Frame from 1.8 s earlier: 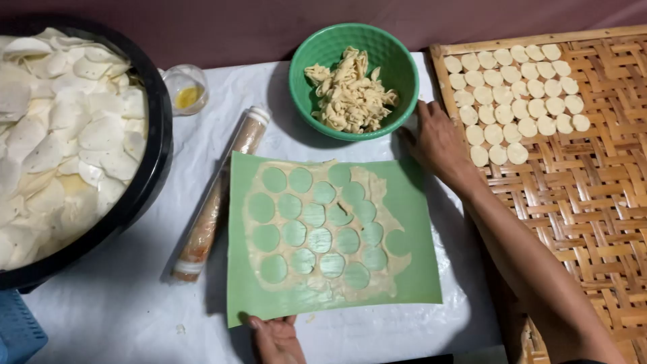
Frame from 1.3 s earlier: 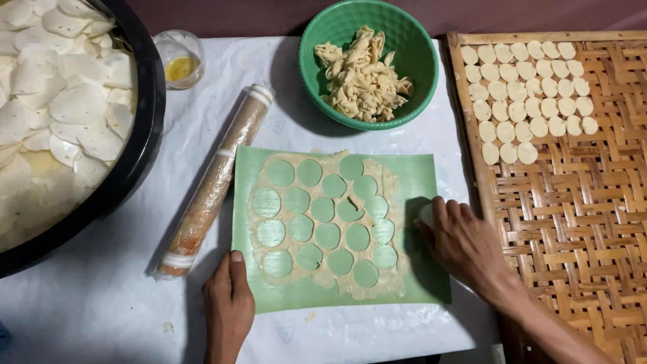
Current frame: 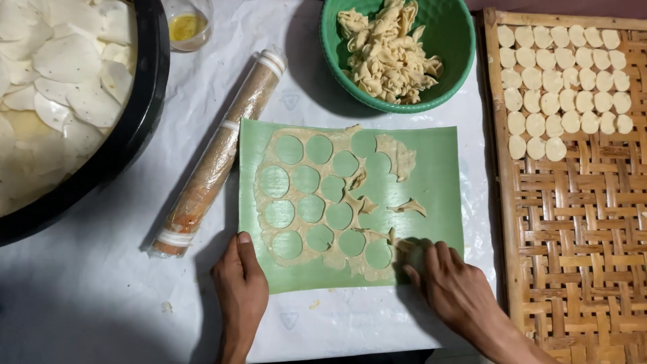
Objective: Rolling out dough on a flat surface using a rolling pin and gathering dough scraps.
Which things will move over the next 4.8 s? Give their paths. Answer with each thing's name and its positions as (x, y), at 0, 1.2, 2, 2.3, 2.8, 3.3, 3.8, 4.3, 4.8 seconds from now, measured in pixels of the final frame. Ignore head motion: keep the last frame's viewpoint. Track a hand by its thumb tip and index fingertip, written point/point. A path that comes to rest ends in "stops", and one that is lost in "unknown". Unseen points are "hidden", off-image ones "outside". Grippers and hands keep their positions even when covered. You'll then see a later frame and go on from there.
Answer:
green plastic mat: (351, 206) (366, 204) (370, 205) (373, 201) (366, 207) (369, 213) (374, 219) (378, 219) (381, 218)
piece of pale dough: (332, 204) (335, 183) (340, 180) (326, 172) (338, 175) (338, 175) (338, 175) (339, 182) (324, 189)
small translucent round cutter: (416, 257) (351, 241) (417, 209) (322, 196) (435, 201) (427, 158) (415, 158) (412, 135) (335, 156)
left hand: (244, 240)/(256, 259) (259, 236)/(268, 252) (270, 237)/(275, 259) (270, 240)/(275, 253) (269, 238)/(271, 254) (267, 239)/(269, 256) (269, 239)/(270, 254) (273, 237)/(272, 256) (275, 236)/(276, 247)
right hand: (408, 267)/(429, 245) (340, 258)/(362, 223) (399, 217)/(427, 199) (306, 206)/(335, 187) (425, 206)/(453, 212) (417, 159)/(442, 166) (406, 158)/(430, 163) (404, 133)/(429, 139) (328, 165)/(348, 141)

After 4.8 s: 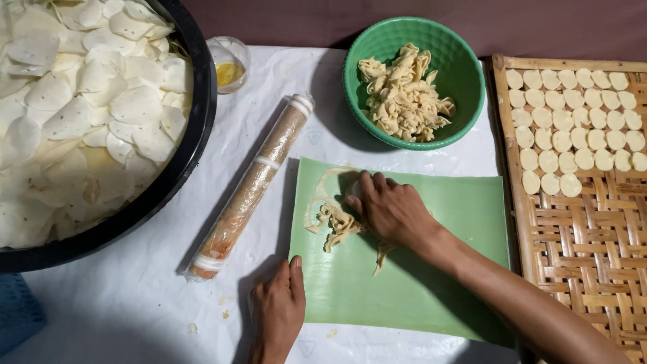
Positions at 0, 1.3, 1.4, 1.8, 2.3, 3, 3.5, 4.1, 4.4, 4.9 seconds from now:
green plastic mat: (400, 250) (404, 256) (406, 256) (405, 260) (407, 264) (399, 254) (392, 254) stops
piece of pale dough: (346, 220) (369, 242) (381, 237) (363, 248) (363, 248) (393, 242) (398, 248) (388, 236) stops
plastic-wrapped rolling pin: (253, 187) (253, 187) (253, 187) (253, 187) (253, 187) (253, 187) (253, 187) (253, 187) (255, 193) (368, 226)
small translucent round cutter: (355, 189) (364, 221) (395, 206) (387, 203) (374, 178) (355, 138) stops
left hand: (298, 265)/(298, 276) (297, 264)/(298, 278) (297, 263)/(297, 278) (297, 263)/(297, 280) (294, 263)/(296, 274) (286, 258)/(287, 265) (372, 271)/(367, 244) (341, 242)/(345, 219) (258, 219)/(236, 198) (338, 252)/(341, 214)
right hand: (349, 198)/(367, 175) (370, 229)/(371, 214) (393, 213)/(400, 187) (390, 210)/(397, 194) (353, 168)/(330, 135) (421, 253)/(417, 224) (414, 263)/(404, 227) (390, 255)/(385, 214) (405, 263)/(421, 197) (521, 200)/(536, 185)

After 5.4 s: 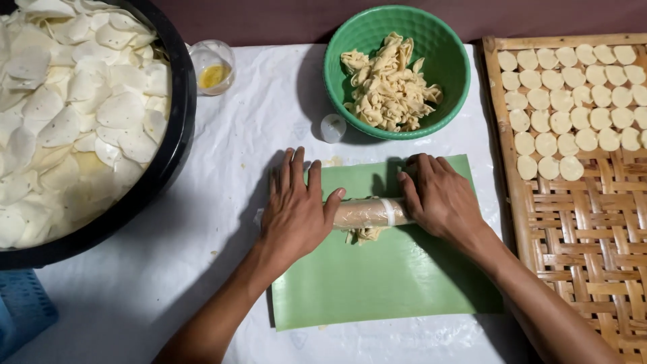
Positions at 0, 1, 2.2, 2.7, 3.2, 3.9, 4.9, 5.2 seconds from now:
green plastic mat: (382, 243) (382, 243) (382, 243) (371, 210) (369, 192) (370, 197) stops
piece of pale dough: (364, 232) (364, 232) (364, 232) (366, 199) (360, 180) (363, 195) stops
plastic-wrapped rolling pin: (364, 213) (364, 218) (369, 256) (364, 210) (363, 213) (368, 229) stops
left hand: (339, 189)/(316, 165) (337, 202)/(318, 166) (334, 257)/(310, 215) (332, 186)/(308, 150) (333, 210)/(315, 174) (333, 210)/(311, 177) (344, 219)/(317, 180) (345, 206)/(315, 168)
right hand: (404, 177)/(414, 172) (396, 198)/(419, 154) (400, 243)/(427, 196) (392, 181)/(417, 141) (394, 209)/(421, 164) (385, 200)/(415, 153) (393, 213)/(422, 168) (392, 196)/(424, 155)

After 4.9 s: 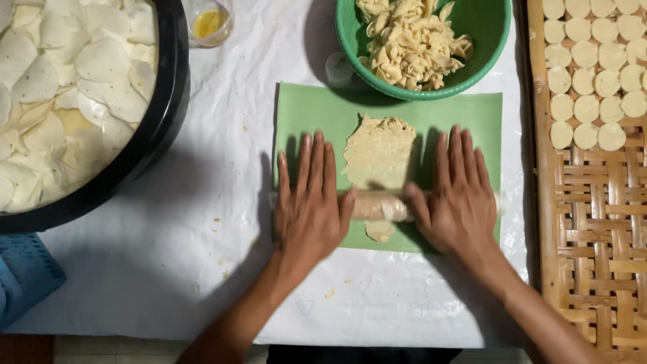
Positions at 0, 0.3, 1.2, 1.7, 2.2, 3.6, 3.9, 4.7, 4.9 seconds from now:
green plastic mat: (388, 169) (388, 169) (388, 169) (385, 180) (300, 228) stops
piece of pale dough: (380, 172) (380, 172) (380, 172) (376, 180) (320, 226) stops
plastic-wrapped rolling pin: (384, 205) (382, 201) (378, 222) (361, 221) (343, 184) (358, 207) (371, 226) (374, 220) (366, 207)
left hand: (356, 192)/(328, 148) (357, 177)/(327, 134) (354, 221)/(330, 179) (324, 243)/(306, 204) (312, 212)/(297, 191) (321, 171)/(285, 135) (337, 210)/(300, 174) (343, 212)/(306, 169) (335, 192)/(301, 152)
right hand: (409, 187)/(446, 137) (409, 168)/(450, 122) (408, 226)/(446, 174) (484, 191)/(493, 192) (384, 152)/(404, 160) (367, 149)/(373, 124) (374, 193)/(376, 147) (381, 188)/(393, 138) (435, 158)/(422, 137)

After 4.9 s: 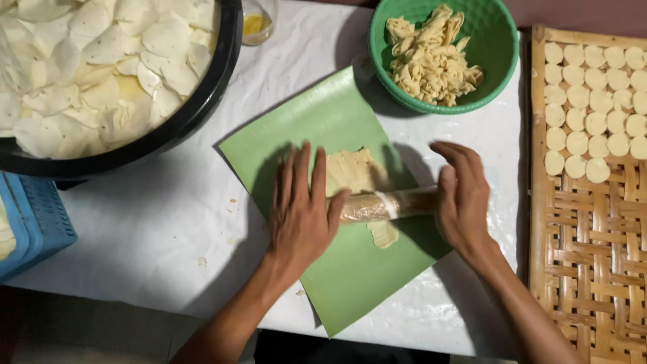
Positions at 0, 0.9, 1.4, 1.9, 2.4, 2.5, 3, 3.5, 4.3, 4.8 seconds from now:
green plastic mat: (339, 198) (339, 198) (339, 198) (339, 198) (339, 198) (339, 198) (339, 198) (339, 198) (326, 211) (351, 231)
plastic-wrapped rolling pin: (376, 206) (339, 214) (341, 186) (337, 189) (341, 203) (340, 202) (340, 197) (347, 216) (349, 253) (347, 230)
left hand: (348, 190)/(320, 149) (299, 227)/(306, 195) (329, 166)/(310, 129) (329, 175)/(307, 137) (315, 170)/(292, 134) (306, 152)/(281, 120) (316, 168)/(281, 129) (317, 214)/(292, 179) (308, 270)/(304, 238) (298, 245)/(315, 214)
right hand: (445, 165)/(432, 148) (432, 277)/(435, 257) (387, 168)/(389, 138) (382, 170)/(394, 131) (384, 161)/(383, 139) (372, 148)/(376, 141) (376, 158)/(393, 116) (380, 206)/(396, 163) (413, 306)/(397, 280) (453, 319)/(436, 289)

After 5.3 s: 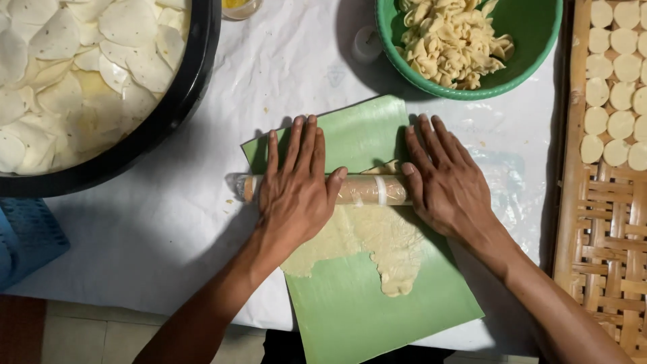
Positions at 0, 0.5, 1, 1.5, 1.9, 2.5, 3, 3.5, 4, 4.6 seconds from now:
green plastic mat: (356, 231) (356, 231) (356, 231) (356, 231) (356, 231) (356, 231) (356, 231) (356, 231) (367, 199) (419, 181)
piece of pale dough: (364, 227) (364, 227) (364, 227) (364, 227) (364, 227) (364, 227) (364, 227) (364, 227) (382, 195) (408, 179)
plastic-wrapped rolling pin: (349, 189) (352, 177) (353, 194) (354, 167) (358, 178) (358, 188) (354, 180) (359, 245) (369, 184) (404, 135)
left hand: (343, 171)/(316, 129) (348, 153)/(324, 109) (350, 191)/(332, 146) (371, 175)/(348, 127) (380, 205)/(352, 156) (378, 229)/(354, 171) (345, 146)/(318, 102) (356, 261)/(336, 211) (343, 209)/(332, 175) (379, 149)/(376, 123)
right hand: (407, 168)/(412, 125) (406, 145)/(419, 101) (395, 192)/(422, 141) (385, 163)/(410, 115) (392, 189)/(421, 139) (399, 221)/(417, 170) (406, 147)/(430, 99) (434, 276)/(448, 223) (488, 236)/(483, 235) (504, 88)/(510, 93)

